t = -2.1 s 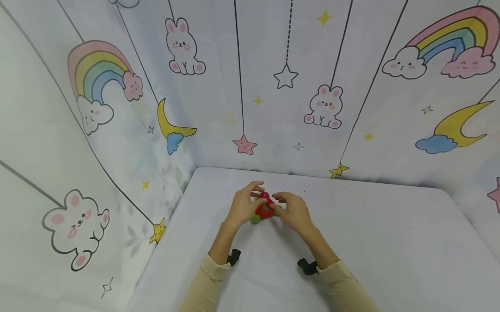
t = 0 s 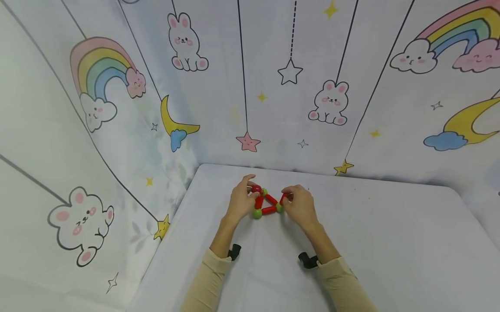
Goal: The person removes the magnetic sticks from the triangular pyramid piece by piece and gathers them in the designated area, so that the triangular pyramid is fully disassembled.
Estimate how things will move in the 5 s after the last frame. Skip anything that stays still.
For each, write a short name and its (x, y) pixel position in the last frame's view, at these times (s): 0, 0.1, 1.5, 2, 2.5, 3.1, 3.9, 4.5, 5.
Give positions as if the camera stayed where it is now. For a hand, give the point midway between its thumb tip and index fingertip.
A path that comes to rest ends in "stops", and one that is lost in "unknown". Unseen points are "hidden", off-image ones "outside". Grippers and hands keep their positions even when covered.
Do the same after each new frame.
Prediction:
red and green magnetic pyramid frame: (268, 205) (268, 205) (273, 205) (276, 205) (276, 205) (274, 206) (293, 207) (295, 209) (297, 212)
red magnetic ball: (255, 189) (255, 189) (247, 196) (248, 199) (249, 201) (251, 203) (253, 203) (256, 206) (257, 206)
red magnetic stick: hidden hidden (257, 194) (259, 197) (260, 198) (261, 199) (262, 200) stops
green magnetic ball: (257, 213) (257, 213) (265, 214) (268, 216) (268, 216) (271, 216) (270, 218) hidden hidden
left hand: (259, 184) (258, 184) (248, 193) (248, 194) (250, 199) (252, 197) (256, 197) (260, 199) (260, 199)
right hand: (286, 196) (287, 197) (306, 204) (310, 206) (312, 210) (284, 200) (260, 199) (261, 204) (261, 206)

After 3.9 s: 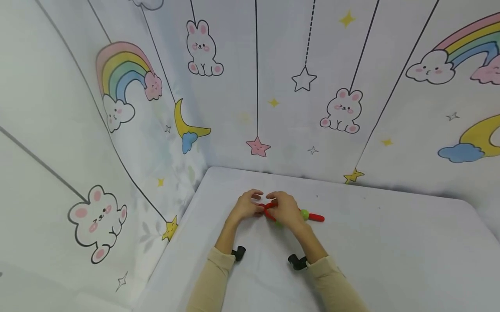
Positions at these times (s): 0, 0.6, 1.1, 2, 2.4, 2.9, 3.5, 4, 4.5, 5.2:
red and green magnetic pyramid frame: (302, 214) (304, 216) (305, 220) (309, 221) (289, 224) (292, 222) stops
red magnetic ball: (261, 208) (264, 211) (265, 212) (255, 201) (252, 194) (251, 187) stops
red magnetic stick: (270, 216) hidden hidden hidden (281, 222) stops
red magnetic stick: (270, 205) (272, 207) (273, 208) (276, 210) stops
green magnetic ball: (278, 224) hidden hidden (288, 230) stops
left hand: (265, 202) (269, 205) (268, 205) (257, 196) (253, 189) (252, 182) (254, 183) (252, 182) (268, 195) (278, 209)
right hand: (268, 205) (269, 210) (269, 211) (270, 211) (274, 207) (283, 203) (283, 206) (291, 211) (284, 221) (281, 223)

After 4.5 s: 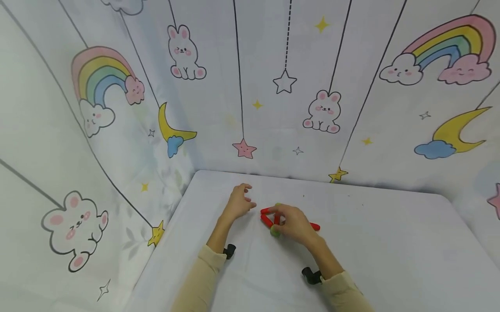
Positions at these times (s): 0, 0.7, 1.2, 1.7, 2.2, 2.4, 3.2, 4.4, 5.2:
red magnetic stick: (266, 221) (266, 224) (265, 224) (265, 224) (263, 223) (263, 223) (249, 213) (229, 201) (227, 203)
left hand: (254, 196) (264, 209) (262, 211) (262, 211) (260, 211) (260, 211) (245, 202) (225, 193) (225, 194)

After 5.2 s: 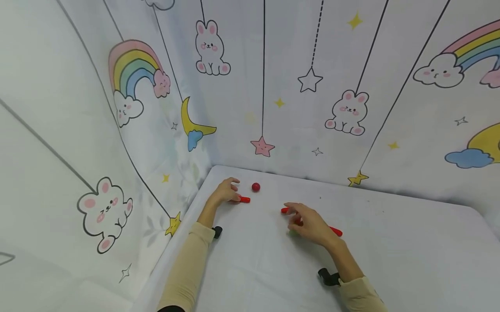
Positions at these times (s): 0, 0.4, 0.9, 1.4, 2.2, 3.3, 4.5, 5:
red magnetic stick: (285, 211) (288, 210) (288, 209) (289, 209) (289, 210) (289, 212) (256, 204) (248, 203)
left hand: (241, 191) (239, 189) (254, 187) (271, 196) (287, 206) (287, 205) (252, 194) (242, 194)
right hand: (288, 217) (301, 204) stops

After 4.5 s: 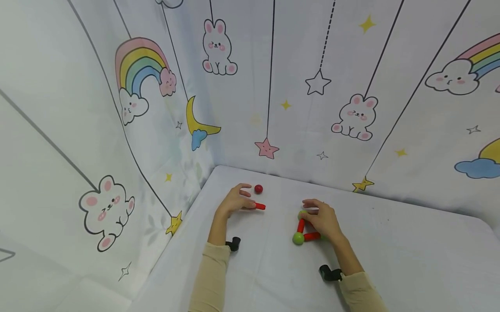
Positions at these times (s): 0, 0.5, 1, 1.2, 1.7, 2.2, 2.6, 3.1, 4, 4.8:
red and green magnetic pyramid frame: (305, 229) (305, 229) (305, 229) (305, 229) (305, 230) (304, 230) (304, 231) (298, 228) (294, 224) (294, 223)
red magnetic stick: (259, 206) (250, 205) (246, 205) stops
green magnetic ball: (298, 238) (298, 238) (298, 238) (298, 238) (298, 239) (298, 239) (298, 239) (291, 234) (285, 228) (284, 227)
left hand: (255, 196) (245, 195) (240, 196) (239, 196) (240, 197) (240, 196) (240, 194) (251, 191) (287, 220) (288, 220)
right hand: (304, 209) (304, 210) (304, 210) (304, 210) (306, 212) (300, 226) (302, 230) (293, 226) (288, 222) (288, 222)

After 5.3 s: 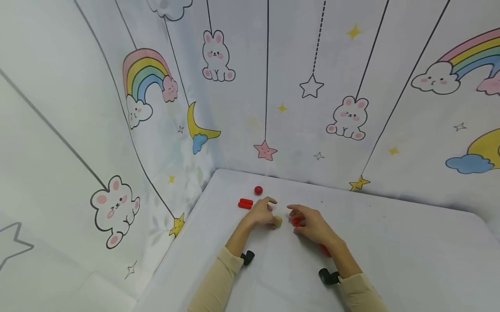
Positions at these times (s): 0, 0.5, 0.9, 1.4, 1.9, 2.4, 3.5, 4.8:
red and green magnetic pyramid frame: (297, 222) (297, 223) (299, 224) (300, 224) (307, 228) (308, 228) (307, 229) (299, 232)
green magnetic ball: (277, 221) (277, 208) (278, 198) (275, 191) stops
left hand: (279, 213) (279, 201) (278, 192) (275, 186) (277, 187) (278, 188) (289, 209) (292, 217)
right hand: (292, 220) (292, 221) (295, 220) (296, 219) (304, 212) (306, 211) (311, 211) (302, 212)

